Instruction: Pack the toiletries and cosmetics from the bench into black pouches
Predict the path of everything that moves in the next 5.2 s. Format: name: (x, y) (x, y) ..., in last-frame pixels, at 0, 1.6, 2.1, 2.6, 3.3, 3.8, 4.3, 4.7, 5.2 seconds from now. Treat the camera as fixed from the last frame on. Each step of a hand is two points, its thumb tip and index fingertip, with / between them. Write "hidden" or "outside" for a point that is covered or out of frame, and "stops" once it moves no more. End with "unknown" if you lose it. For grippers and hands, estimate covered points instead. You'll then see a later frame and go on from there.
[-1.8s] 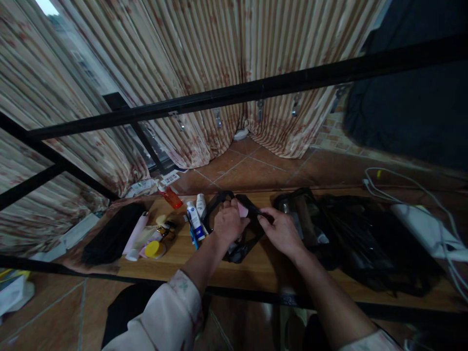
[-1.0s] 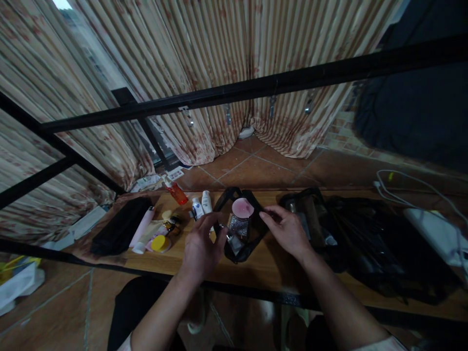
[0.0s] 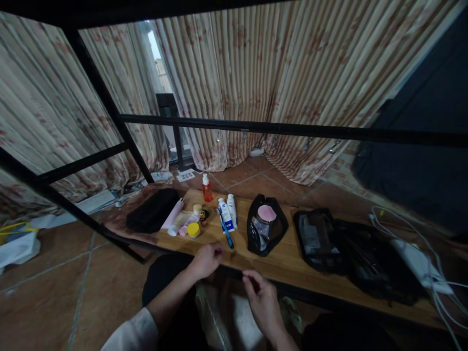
black mesh pouch: (266, 226) (266, 226) (266, 226) (266, 226) (265, 226) (266, 226) (267, 230) (265, 233) (264, 236)
left hand: (220, 255)/(226, 256) (238, 233)/(241, 234) (238, 234)/(241, 234) (239, 234)/(242, 234) (244, 221)/(246, 223) (249, 219)/(250, 226) unknown
right hand: (247, 279)/(240, 277) (233, 249)/(234, 249) (232, 249)/(233, 246) (230, 250)/(231, 248) (255, 247)/(256, 238) (263, 239)/(261, 234) (250, 250)/(247, 245) (257, 246)/(248, 241) (258, 234)/(262, 228)

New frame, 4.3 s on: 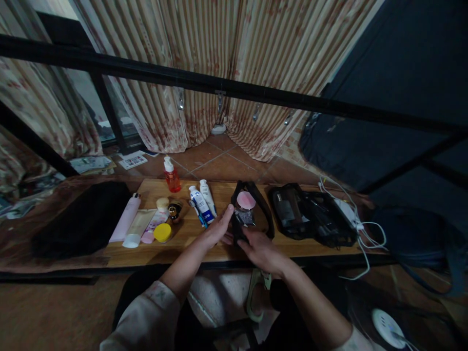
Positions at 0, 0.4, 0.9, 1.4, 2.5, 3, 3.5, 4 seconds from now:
black mesh pouch: (250, 214) (249, 218) (247, 221) (248, 225) stops
glass perfume bottle with silver cap: (244, 217) (244, 219) (245, 219) (247, 228) (244, 234) stops
right hand: (239, 242)/(235, 237) (247, 236)/(235, 233) (245, 222)/(246, 215) (252, 237)/(250, 230) (257, 234)/(263, 216) (250, 238)/(255, 223) (262, 234)/(260, 232) (246, 220)/(246, 206)

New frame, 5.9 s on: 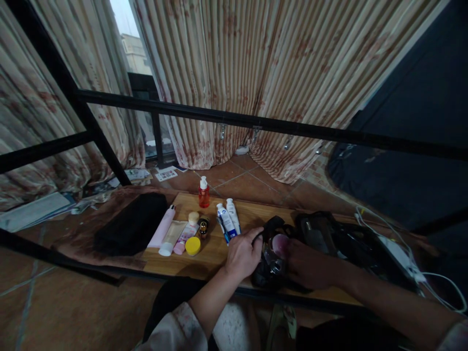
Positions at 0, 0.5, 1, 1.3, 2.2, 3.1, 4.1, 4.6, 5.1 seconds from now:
black mesh pouch: (273, 255) (275, 257) (278, 257) (279, 256) (279, 255) (294, 251) stops
black mesh pouch: (319, 236) (319, 236) (319, 236) (319, 236) (319, 236) (330, 240) (324, 240) (333, 245) (332, 247)
beige cosmetic tube: hidden hidden hidden hidden hidden (350, 240) (350, 240) (350, 240) (342, 234)
left hand: (260, 238)/(265, 229) (261, 239)/(267, 231) (258, 236)/(263, 227) (260, 237)/(265, 230) (270, 248)/(268, 229) (341, 291)/(334, 262) (314, 229)/(310, 219) (313, 240)/(304, 230) (334, 247)/(325, 245)

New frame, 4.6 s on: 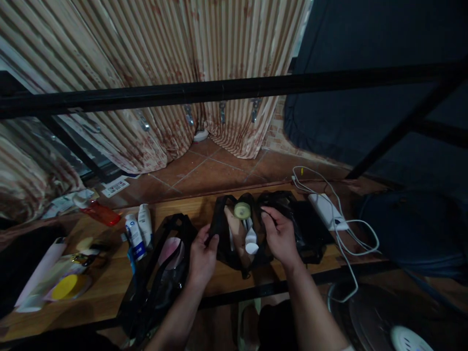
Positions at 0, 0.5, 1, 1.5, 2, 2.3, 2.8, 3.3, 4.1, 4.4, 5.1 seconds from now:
beige cosmetic tube: (234, 228) (232, 224) (235, 227) (233, 229) (231, 227) (227, 229) (215, 227) (218, 225) (235, 226) (234, 215) (227, 222)
left hand: (217, 235)/(213, 224) (237, 236)/(232, 235) (243, 229)/(229, 205) (235, 228)/(227, 201) (230, 224)/(223, 198) (216, 225)/(216, 197) (205, 222)/(206, 196) (215, 225)/(217, 199) (234, 226)/(233, 214) (246, 223)/(230, 199) (229, 220)/(227, 216)
right hand: (264, 215)/(257, 212) (266, 216)/(260, 218) (271, 221)/(264, 221) (272, 224)/(266, 227) (265, 222)/(260, 226) (265, 222)/(260, 227) (263, 223)/(259, 227) (262, 223)/(258, 227) (264, 222)/(259, 226) (262, 222)/(258, 223) (269, 218)/(265, 220)

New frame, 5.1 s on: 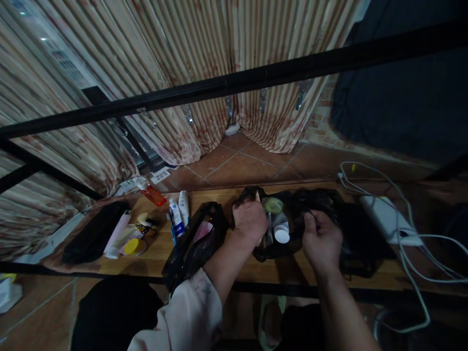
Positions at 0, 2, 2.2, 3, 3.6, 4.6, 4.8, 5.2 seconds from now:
black mesh pouch: (196, 246) (196, 246) (196, 246) (193, 250) (181, 254) (184, 256) stops
round jar with pink lid: (204, 231) (204, 231) (204, 231) (204, 231) (196, 241) (222, 228) (224, 235) (224, 255)
black mesh pouch: (272, 225) (284, 217) stops
left hand: (261, 211)/(259, 207) (152, 290)/(173, 264) (141, 238)/(153, 232) (167, 242)/(179, 222) (166, 247)/(177, 226) stops

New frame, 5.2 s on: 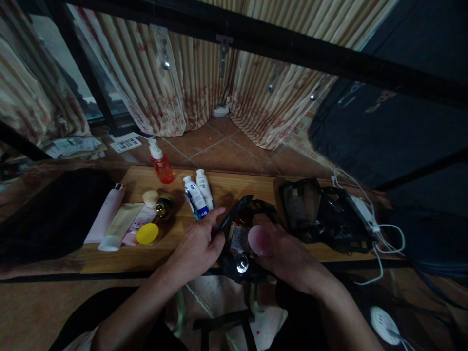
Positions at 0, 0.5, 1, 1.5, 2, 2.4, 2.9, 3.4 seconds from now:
round jar with pink lid: (261, 240) (257, 240) (257, 239) (255, 238) (254, 238) (252, 236) (257, 233) (257, 228)
left hand: (220, 233)/(226, 210) (224, 234)/(227, 212) (227, 233)/(226, 212) (225, 229)/(223, 211) (226, 229)/(225, 212) (225, 230)/(225, 213) (231, 228)/(235, 219) (233, 230)/(236, 219)
right hand: (262, 254)/(256, 224) (258, 253)/(256, 221) (256, 246)/(255, 220) (253, 239)/(255, 219) (252, 239)/(254, 219) (252, 238)/(253, 220) (251, 234)/(253, 219) (251, 232)/(253, 219)

